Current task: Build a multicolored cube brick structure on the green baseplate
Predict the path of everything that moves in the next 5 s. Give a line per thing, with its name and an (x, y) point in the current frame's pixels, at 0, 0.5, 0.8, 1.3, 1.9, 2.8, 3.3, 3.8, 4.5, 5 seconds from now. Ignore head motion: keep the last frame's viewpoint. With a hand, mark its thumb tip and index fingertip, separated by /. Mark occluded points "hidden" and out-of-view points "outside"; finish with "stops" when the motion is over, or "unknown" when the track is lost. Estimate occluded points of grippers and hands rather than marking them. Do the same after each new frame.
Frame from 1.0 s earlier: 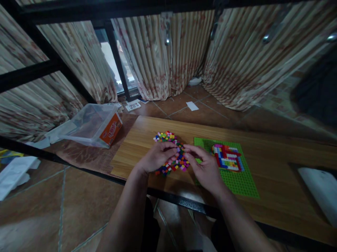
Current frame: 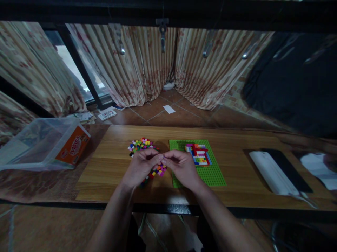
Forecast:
small purple brick: (163, 157) (200, 142) (200, 145) (196, 146) (197, 145) hidden hidden hidden hidden hidden
small yellow brick: hidden hidden hidden hidden hidden hidden (154, 175) (160, 162) (165, 154) (207, 143)
left hand: (166, 156)/(162, 161) (161, 150)/(158, 157) (159, 149)/(156, 157) (157, 149)/(156, 155) (158, 150)/(156, 156) (150, 154)/(151, 155) (145, 161)/(150, 161) (149, 158)/(154, 160) (160, 155)/(160, 155) (159, 155)/(159, 154)
right hand: (161, 160)/(161, 160) (199, 142)/(198, 141) (201, 146)/(200, 145) (195, 147)/(197, 145) (196, 147)/(199, 143) (177, 153)/(175, 153) (156, 176)/(150, 176) (160, 165)/(158, 164) (166, 154)/(166, 153) (207, 143)/(204, 142)

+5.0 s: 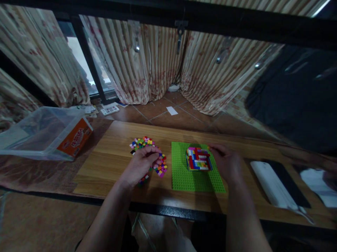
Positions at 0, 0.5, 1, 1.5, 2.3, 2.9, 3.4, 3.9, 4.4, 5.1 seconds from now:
small yellow brick: (210, 148) (203, 152) (201, 152) (200, 152) hidden hidden hidden hidden hidden hidden
small dark blue brick: (160, 154) (160, 153) (159, 153) (158, 152) (158, 152) (164, 154) (168, 155) hidden hidden hidden
left hand: (162, 155)/(162, 154) (161, 154)/(161, 153) (160, 153)/(160, 152) (160, 153)/(159, 152) (159, 152)/(160, 151) (164, 155)/(165, 153) (171, 155)/(170, 153) (153, 152)/(154, 154) (152, 155)/(154, 152) (168, 152)/(166, 151)
right hand: (210, 148)/(207, 146) (202, 152)/(200, 150) (202, 151)/(200, 149) (202, 152)/(199, 150) (200, 148)/(200, 146) (198, 149)/(198, 148) (172, 157)/(170, 155) (167, 158)/(165, 157) (163, 158)/(160, 154) (212, 145)/(208, 143)

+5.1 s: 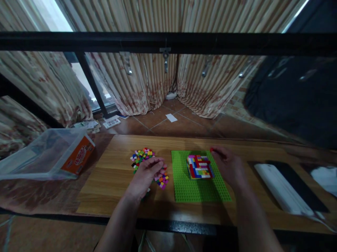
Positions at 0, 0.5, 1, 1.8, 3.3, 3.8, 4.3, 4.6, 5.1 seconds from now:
small red brick: (212, 150) (202, 156) (201, 155) hidden hidden hidden hidden hidden hidden
left hand: (166, 162)/(165, 161) (166, 164)/(165, 161) (165, 162)/(163, 160) (164, 161)/(163, 160) (130, 171)/(136, 166) (134, 170)/(139, 167) (138, 167)/(139, 165) (138, 167)/(143, 165) (159, 167)/(158, 167)
right hand: (211, 151)/(207, 149) (203, 158)/(201, 158) (204, 156)/(199, 154) (204, 157)/(202, 153) (210, 154)/(211, 153) (209, 154)/(211, 152) (208, 154)/(209, 152) (208, 154)/(208, 151) (169, 168)/(167, 165)

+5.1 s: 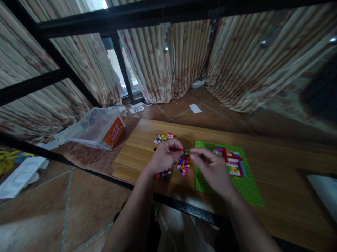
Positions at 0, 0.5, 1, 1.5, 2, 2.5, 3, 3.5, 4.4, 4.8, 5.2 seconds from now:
small red brick: (184, 150) (188, 154) (186, 157) (195, 151) (238, 152) (236, 153) (235, 153) hidden hidden hidden hidden
left hand: (184, 153)/(182, 152) (191, 156)/(188, 155) (183, 154)/(183, 153) (191, 154)/(189, 150) (189, 151)/(187, 149) (187, 150)/(185, 149) (186, 150)/(183, 148) (157, 127)/(159, 127) (176, 141)/(177, 146) (168, 139)/(172, 144) (152, 149)/(154, 152)
right hand: (195, 155)/(192, 152) (191, 154)/(188, 155) (190, 159)/(184, 156) (198, 153)/(194, 149) (236, 154)/(235, 152) (237, 152)/(233, 151) (236, 153)/(233, 152) (246, 149)/(242, 146) (197, 158)/(191, 157) (190, 160)/(186, 157) (182, 157)/(180, 157)

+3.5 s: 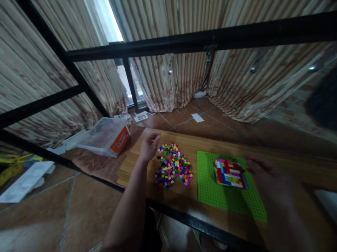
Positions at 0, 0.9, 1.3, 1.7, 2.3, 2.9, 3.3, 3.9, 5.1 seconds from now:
small pink brick: hidden hidden hidden hidden (190, 188) (187, 178) (191, 166) (197, 160) (196, 158)
left hand: (161, 137)/(162, 137) (178, 150)/(179, 155) (171, 148)/(174, 154) (155, 157)/(157, 160) (156, 158)/(158, 163) (168, 154)/(170, 156) (195, 165)/(193, 168) (199, 160)/(196, 161) (198, 159)/(195, 160)
right hand: (247, 160)/(243, 157) (198, 168)/(193, 167) (191, 169)/(188, 166) (184, 166)/(182, 166) (188, 189)/(193, 191) (186, 178)/(188, 181) (192, 170)/(192, 168) (213, 162)/(210, 154) (239, 163)/(235, 160)

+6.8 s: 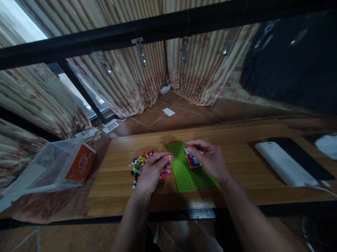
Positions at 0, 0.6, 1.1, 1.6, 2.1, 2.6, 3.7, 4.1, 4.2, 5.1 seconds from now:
small pink brick: (171, 157) (173, 160) (191, 145) (208, 144) (206, 146) (205, 144) hidden hidden hidden hidden
left hand: (173, 157)/(172, 157) (175, 159)/(173, 161) (172, 158)/(171, 160) (172, 158)/(169, 159) (170, 157)/(168, 159) (170, 157)/(168, 159) (171, 157)/(169, 161) (171, 157)/(169, 160) (171, 157)/(169, 160) (145, 166)/(147, 168)
right hand: (189, 148)/(187, 146) (174, 158)/(172, 160) (194, 145)/(192, 144) (207, 143)/(209, 141) (207, 144)/(204, 143) (206, 143)/(203, 144) (203, 145)/(202, 144) (201, 145)/(202, 145) (201, 145)/(202, 145) (170, 166)/(167, 165)

